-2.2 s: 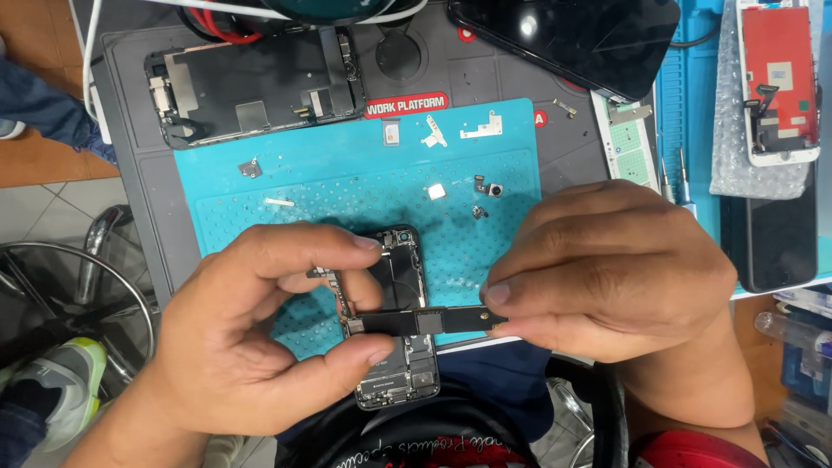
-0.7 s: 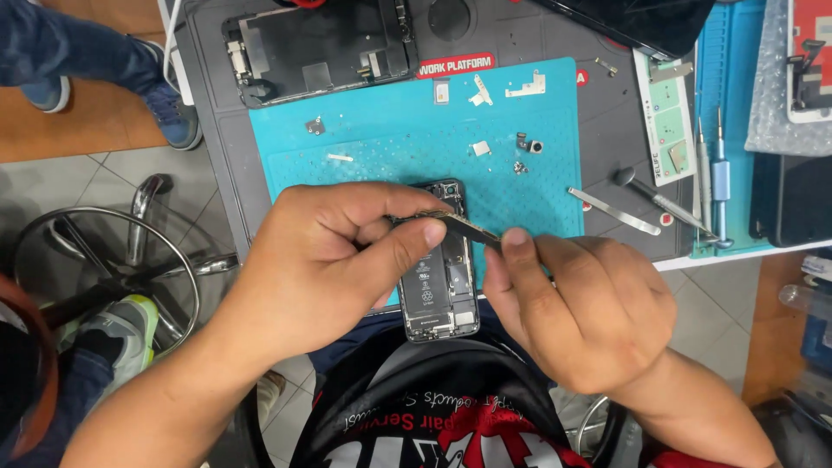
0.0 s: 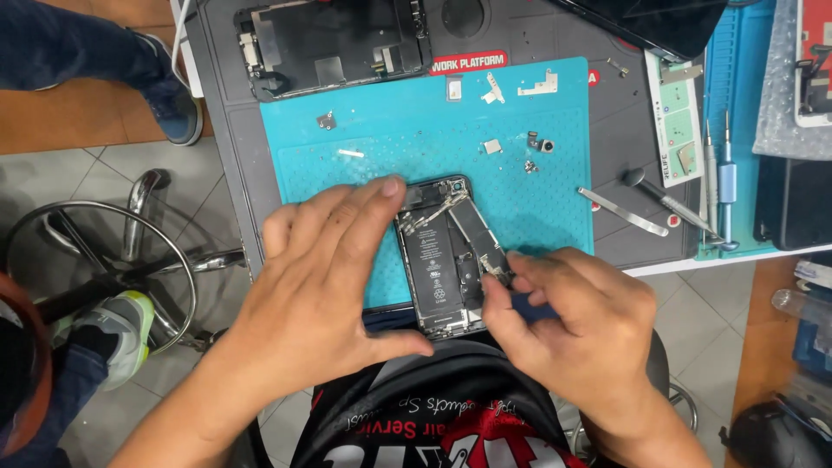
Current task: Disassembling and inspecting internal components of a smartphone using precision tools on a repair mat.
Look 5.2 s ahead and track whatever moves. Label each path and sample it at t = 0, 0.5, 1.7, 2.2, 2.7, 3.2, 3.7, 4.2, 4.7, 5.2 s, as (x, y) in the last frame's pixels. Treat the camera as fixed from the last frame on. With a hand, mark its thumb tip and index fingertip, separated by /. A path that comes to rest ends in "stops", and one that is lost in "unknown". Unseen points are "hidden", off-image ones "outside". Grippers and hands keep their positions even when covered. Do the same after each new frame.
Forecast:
phone logic board: (473, 230) (474, 216) (460, 225) stops
left hand: (435, 364)/(391, 190) (450, 358)/(371, 191) (458, 338)/(403, 215) (458, 336)/(406, 216) (459, 334)/(406, 213) (459, 321)/(408, 216) stops
right hand: (490, 273)/(513, 266) (496, 261)/(510, 265) (466, 275)/(496, 268) (464, 282)/(494, 256) (463, 282)/(496, 256) (459, 287)/(495, 262) (459, 288)/(494, 263) (460, 288)/(493, 264) (465, 283)/(499, 259) (482, 286)/(501, 257)

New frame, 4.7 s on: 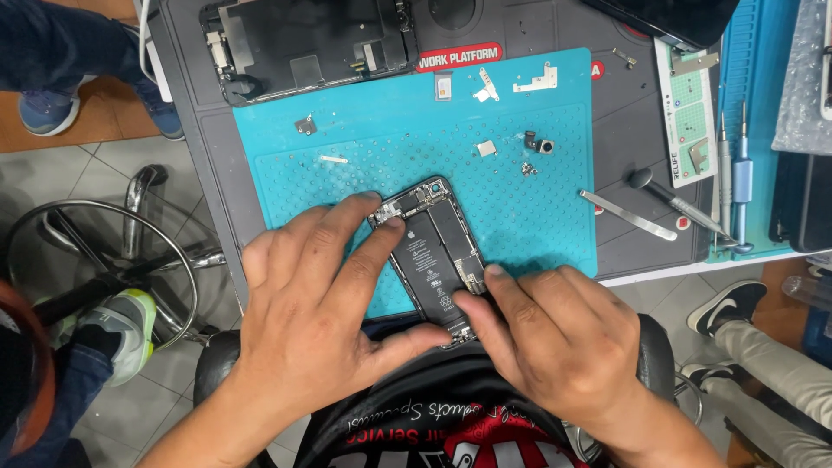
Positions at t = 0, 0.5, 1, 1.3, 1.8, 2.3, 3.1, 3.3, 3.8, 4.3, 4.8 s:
phone logic board: (450, 233) (450, 232) (460, 238) (471, 250) (475, 256) (470, 261) stops
open phone chassis with battery: (433, 260) (433, 258) (444, 259) (453, 266) (462, 269) (455, 274) (448, 279) stops
flat metal tweezers: (628, 216) (628, 216) (628, 216) (628, 216) (628, 216) (585, 270) (511, 362) (504, 350) (488, 314) (479, 305) (481, 303)
left hand: (450, 342)/(392, 229) (448, 342)/(393, 228) (440, 286)/(437, 230) (418, 248)/(468, 215) (420, 254)/(472, 213) (437, 253)/(466, 215) (424, 252)/(463, 222) (418, 247)/(458, 229) (420, 250)/(457, 229) (423, 250)/(464, 223) (428, 252)/(465, 222)
right hand: (457, 298)/(492, 273) (475, 300)/(494, 270) (475, 300)/(500, 276) (483, 301)/(507, 279) (606, 241)/(614, 225) (624, 222)/(638, 218) (494, 351)/(496, 332) (493, 339)/(496, 328) (500, 320)/(498, 315) (507, 318)/(486, 307) (511, 322)/(489, 309)

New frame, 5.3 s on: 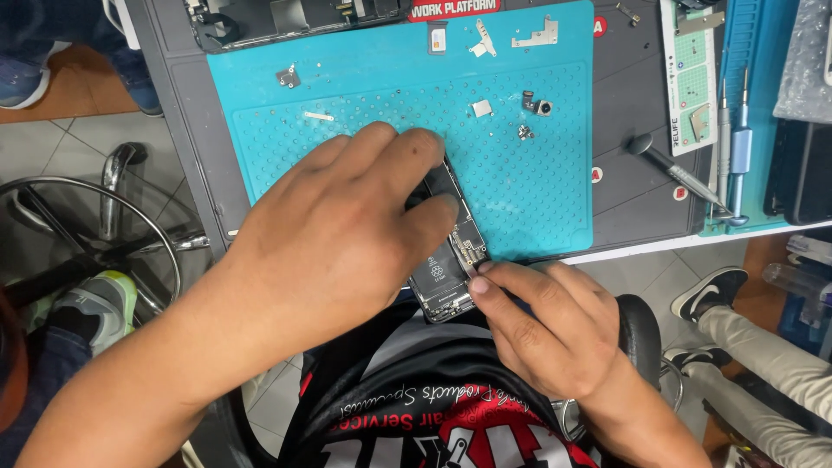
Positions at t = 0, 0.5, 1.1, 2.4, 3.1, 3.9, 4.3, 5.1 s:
phone logic board: (459, 214) (461, 217) (459, 217) (459, 206) (458, 206) (449, 195) stops
open phone chassis with battery: (438, 241) (435, 231) (436, 231) (439, 228) (438, 226) (444, 226) (438, 223) (436, 227)
flat metal tweezers: (472, 269) (476, 270) (495, 280) (496, 273) (494, 273) (527, 265) (515, 268) (488, 291)
left hand: (431, 208)/(405, 223) (442, 244)/(440, 232) (444, 244)/(436, 233) (444, 241)/(463, 218) (447, 237)/(459, 219) (472, 365)/(462, 221) (474, 348)/(456, 215) (468, 348)/(471, 213)
right hand: (496, 298)/(479, 283) (493, 302)/(482, 286) (509, 292)/(502, 278) (512, 291)/(496, 275) (509, 294)/(494, 278) (540, 281)/(528, 268) (530, 291)/(516, 276) (510, 320)/(500, 300)

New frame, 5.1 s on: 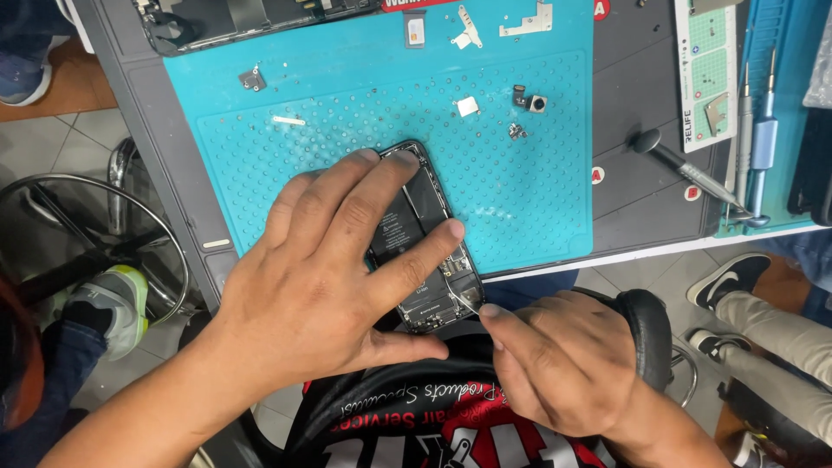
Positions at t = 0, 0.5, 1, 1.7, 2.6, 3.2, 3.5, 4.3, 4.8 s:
flat metal tweezers: (474, 309) (469, 313) (663, 208) (620, 222) stops
gray precision screwdriver with round cap: (689, 172) (689, 172) (689, 172) (550, 360) (496, 355) (507, 354) (520, 342) (506, 350) (559, 345)
left hand: (456, 367)/(457, 225) (459, 367)/(452, 225) (461, 360)/(460, 221) (455, 365)/(443, 222) (456, 373)/(439, 234) (456, 371)/(437, 224) (455, 370)/(427, 216) (455, 372)/(425, 225) (458, 372)/(431, 225)
right hand: (503, 335)/(492, 314) (499, 337)/(489, 313) (635, 216)/(628, 204) (558, 379)/(570, 372) (483, 349)/(472, 331) (502, 368)/(504, 340) (509, 351)/(505, 314) (498, 349)/(495, 317) (583, 377)/(556, 324)

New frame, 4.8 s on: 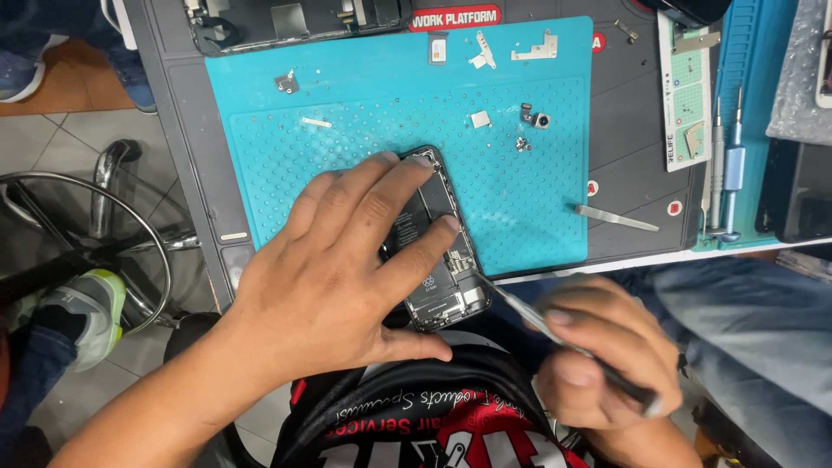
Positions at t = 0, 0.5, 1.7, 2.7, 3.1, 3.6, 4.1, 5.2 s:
gray precision screwdriver with round cap: (562, 335) (683, 163) (662, 170) stops
left hand: (462, 368)/(444, 225) (453, 380)/(402, 237) (439, 368)/(377, 215) (444, 356)/(383, 206) (443, 356)/(385, 204) (447, 363)/(390, 192) (452, 354)/(388, 185) (460, 324)/(386, 181)
right hand: (584, 365)/(556, 321) (680, 183)/(690, 172) (462, 248)/(441, 201) (453, 232)/(436, 194) (452, 231)/(439, 194) stops

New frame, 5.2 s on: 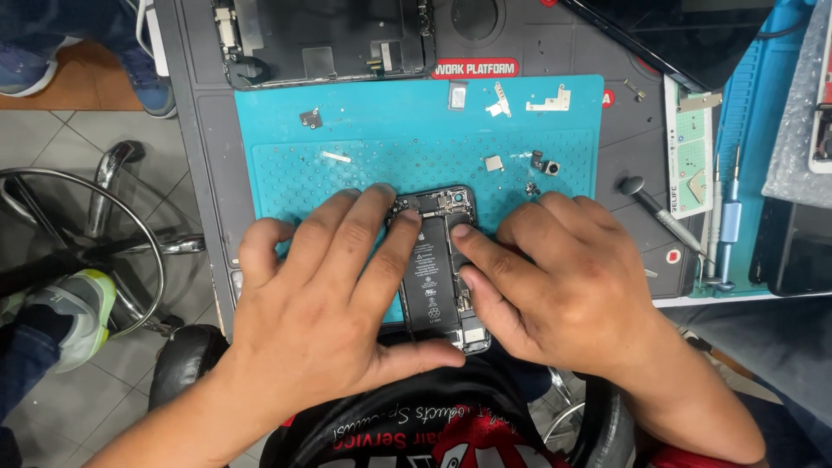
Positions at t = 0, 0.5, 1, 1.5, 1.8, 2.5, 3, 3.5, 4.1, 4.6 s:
left hand: (469, 362)/(405, 217) (451, 359)/(400, 230) (464, 342)/(406, 221) (466, 331)/(407, 221) (444, 316)/(394, 236) (431, 307)/(391, 238) (440, 297)/(405, 223) (447, 332)/(443, 276) (455, 340)/(452, 282) (455, 330)/(457, 276)
right hand: (467, 270)/(459, 232) (465, 269)/(457, 232) (466, 270)/(458, 231) (466, 271)/(459, 232) (461, 264)/(441, 225) (433, 257)/(419, 215) (536, 307)/(516, 290) (483, 353)/(484, 300) stops

